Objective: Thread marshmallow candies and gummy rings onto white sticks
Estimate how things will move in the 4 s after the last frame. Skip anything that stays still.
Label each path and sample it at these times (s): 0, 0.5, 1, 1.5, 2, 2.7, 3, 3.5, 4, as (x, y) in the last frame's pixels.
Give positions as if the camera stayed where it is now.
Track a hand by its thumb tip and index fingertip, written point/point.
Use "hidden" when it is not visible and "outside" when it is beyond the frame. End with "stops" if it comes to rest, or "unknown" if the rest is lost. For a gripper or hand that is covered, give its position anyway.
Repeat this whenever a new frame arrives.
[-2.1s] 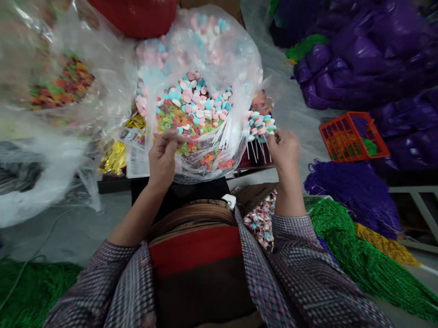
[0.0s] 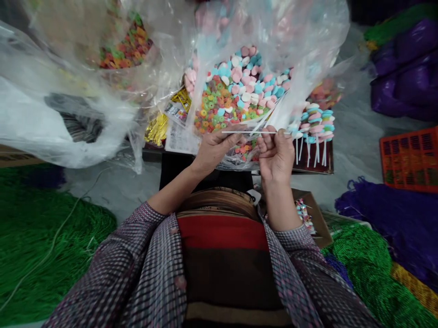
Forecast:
white stick: (249, 132) (253, 137) (244, 140) (266, 141) (263, 140) (269, 151) (268, 149) (267, 143) (250, 124)
left hand: (241, 132)/(245, 135) (243, 139)/(242, 142) (248, 132)/(249, 138) (226, 121)/(228, 123) (231, 131)/(227, 135) (234, 125)/(231, 131) (243, 121)/(238, 127) (244, 132)/(243, 135) (229, 144)/(228, 143)
right hand: (277, 130)/(273, 129) (271, 128)/(261, 126) (244, 146)/(233, 150) (261, 138)/(256, 133) (261, 135)/(255, 135) (273, 135)/(265, 134) (271, 135)/(263, 135) (252, 138)/(253, 147) (242, 127)/(241, 131)

